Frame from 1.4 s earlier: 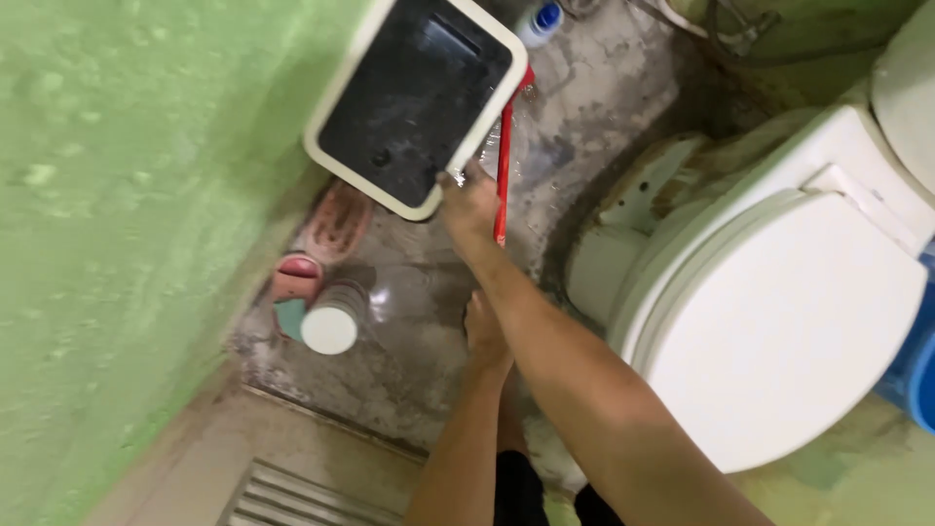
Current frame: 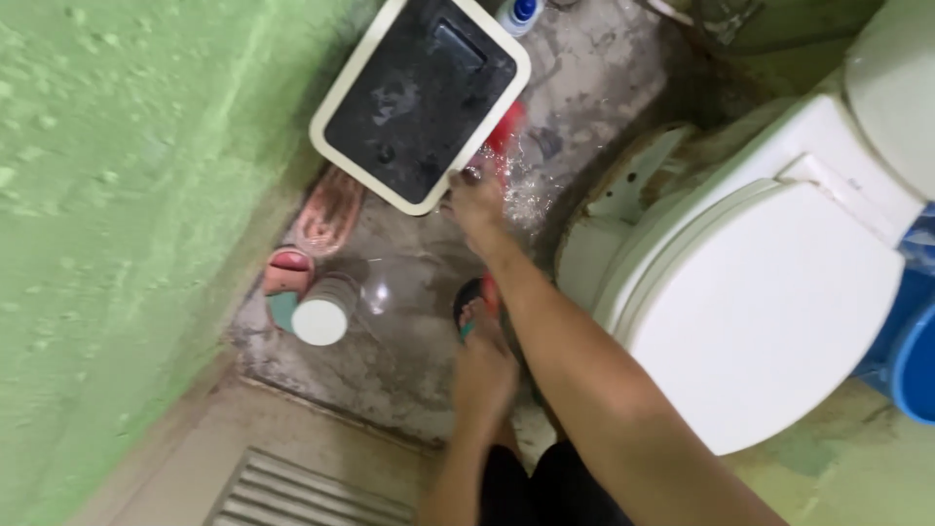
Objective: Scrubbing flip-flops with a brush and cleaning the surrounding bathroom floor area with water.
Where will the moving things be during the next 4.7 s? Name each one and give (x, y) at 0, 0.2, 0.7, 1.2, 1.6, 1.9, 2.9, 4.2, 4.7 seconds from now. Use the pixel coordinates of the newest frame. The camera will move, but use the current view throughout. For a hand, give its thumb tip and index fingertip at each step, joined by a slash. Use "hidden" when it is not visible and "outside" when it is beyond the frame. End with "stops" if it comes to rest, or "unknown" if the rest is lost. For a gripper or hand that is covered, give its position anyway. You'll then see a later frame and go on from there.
red long-handled brush: (498, 183) (480, 269) (585, 136) (512, 283) (618, 104) (558, 183) (559, 186) (535, 192) (570, 175)
left hand: (499, 329)/(482, 299) (484, 356)/(471, 332) (559, 182)/(555, 165) (477, 371)/(479, 328) (587, 157)/(582, 154) (530, 214)/(526, 200) (529, 246)/(528, 233) (514, 255)/(512, 229) (554, 243)/(555, 220)
right hand: (451, 174)/(464, 162) (485, 211)/(490, 190) (559, 328)/(561, 322) (628, 276)/(631, 256) (622, 271)/(617, 245) (616, 265)/(615, 233) (618, 257)/(616, 226) (613, 248)/(608, 228) (609, 257)/(606, 240)

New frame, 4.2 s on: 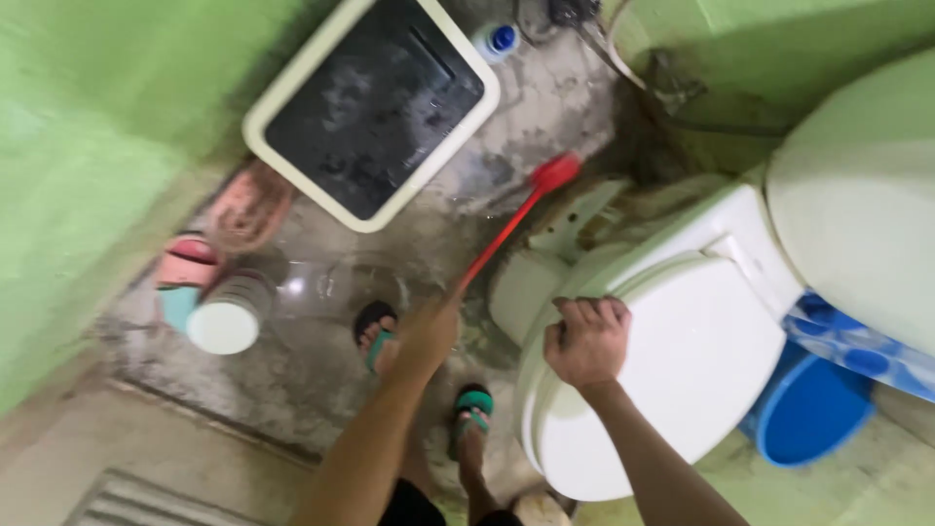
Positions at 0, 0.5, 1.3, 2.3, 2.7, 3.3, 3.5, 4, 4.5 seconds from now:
red long-handled brush: (492, 245) (530, 226) (439, 412) (345, 315) (330, 332) (342, 355) (342, 365) (198, 247) (138, 261)
small clear plastic scrap: hidden hidden hidden (382, 275) (373, 295) (388, 277) (393, 278) (382, 306) (375, 280)
left hand: (464, 303)/(465, 279) (504, 295)/(507, 272) (421, 496)/(414, 462) (346, 411)/(329, 392) (344, 433)/(323, 411) (349, 439)/(332, 407) (322, 445)/(327, 413) (138, 288)/(135, 279) (138, 274)/(93, 281)
right hand: (561, 320)/(558, 300) (555, 326)/(554, 309) (541, 320)/(547, 300) (384, 288)/(402, 283) (380, 306)/(387, 297) (398, 294)/(409, 282) (390, 291)/(405, 281) (382, 316)/(390, 310) (379, 295)/(385, 288)

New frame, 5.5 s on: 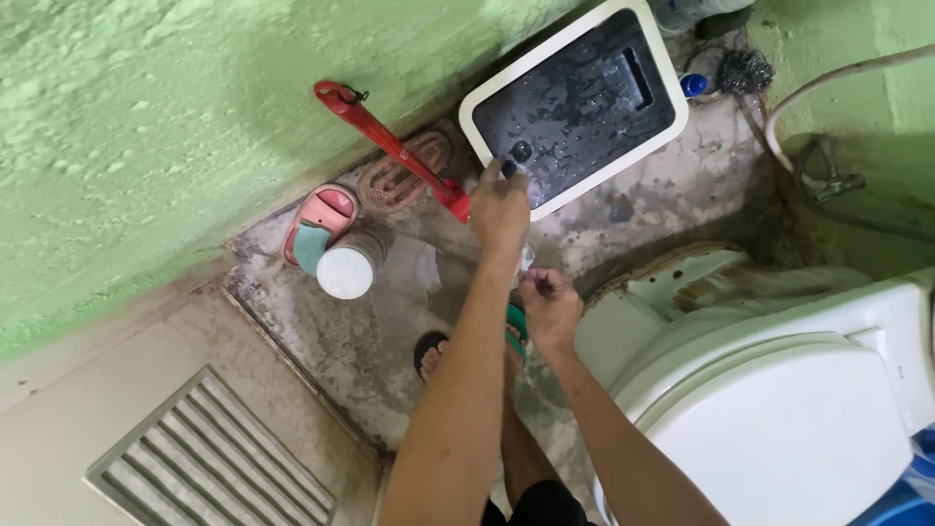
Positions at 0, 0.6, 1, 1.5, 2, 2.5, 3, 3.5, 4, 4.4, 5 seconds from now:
black trash bin with cream-rimmed lid: (574, 107) (568, 107) (487, 174) stops
white-lidded jar with pink label: (349, 269) (349, 269) (349, 269) (349, 269) (327, 288) (317, 305) outside hidden hidden hidden hidden
teal scrub glove: (310, 247) (310, 247) (310, 247) (310, 247) (302, 264) (302, 288) outside hidden hidden hidden hidden
left hand: (523, 174)/(499, 160) (580, 127)/(558, 125) (461, 169)/(444, 159) (347, 294)/(288, 261) (305, 273)/(283, 268) (307, 301)/(301, 299) (342, 513)/(281, 457) outside outside outside unknown
right hand: (527, 279)/(529, 275) (549, 235)/(552, 236) (568, 217)/(570, 205) (472, 284)/(474, 276) (354, 318)/(351, 262) (330, 314)/(333, 262) outside/(421, 442) outside outside outside unknown

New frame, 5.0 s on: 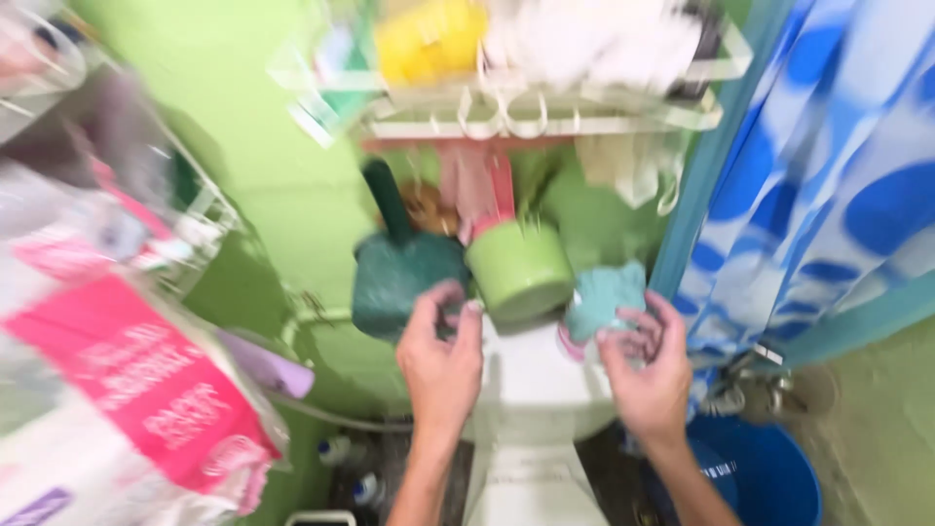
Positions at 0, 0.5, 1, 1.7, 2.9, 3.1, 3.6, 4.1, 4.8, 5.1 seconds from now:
red long-handled brush: outside outside outside outside outside outside outside outside outside (460, 520)
white cloth with soap bar: (592, 41) (592, 41) (538, 130) (570, 122) (535, 395) (522, 385) (522, 385) hidden hidden hidden
left hand: (473, 305)/(462, 291) (472, 156)/(467, 121) (500, 131)/(497, 107) (545, 164)/(525, 156) (495, 436)/(484, 423) outside outside outside outside outside
right hand: (608, 334)/(631, 312) (585, 185)/(615, 157) (544, 158)/(589, 85) (599, 174)/(616, 90) (553, 440)/(581, 395) (547, 511)/(569, 484) outside outside outside outside

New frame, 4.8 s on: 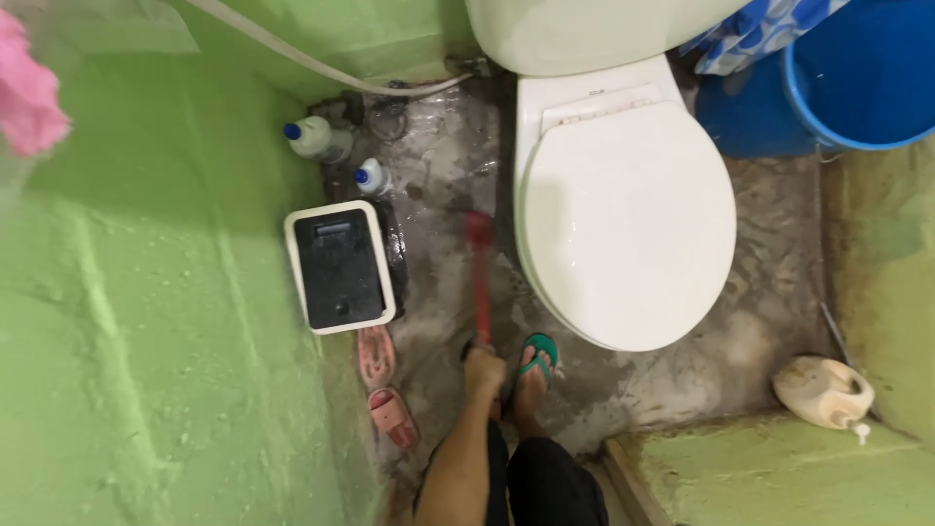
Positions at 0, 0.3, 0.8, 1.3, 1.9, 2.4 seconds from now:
red long-handled brush: (481, 297) (445, 240) (448, 157) (557, 178) (676, 284) (760, 331)
left hand: (488, 353)/(482, 349) (447, 310)/(439, 304) (448, 300)/(440, 276) (449, 303)/(448, 287) (482, 350)/(474, 352) (502, 377)/(500, 368)

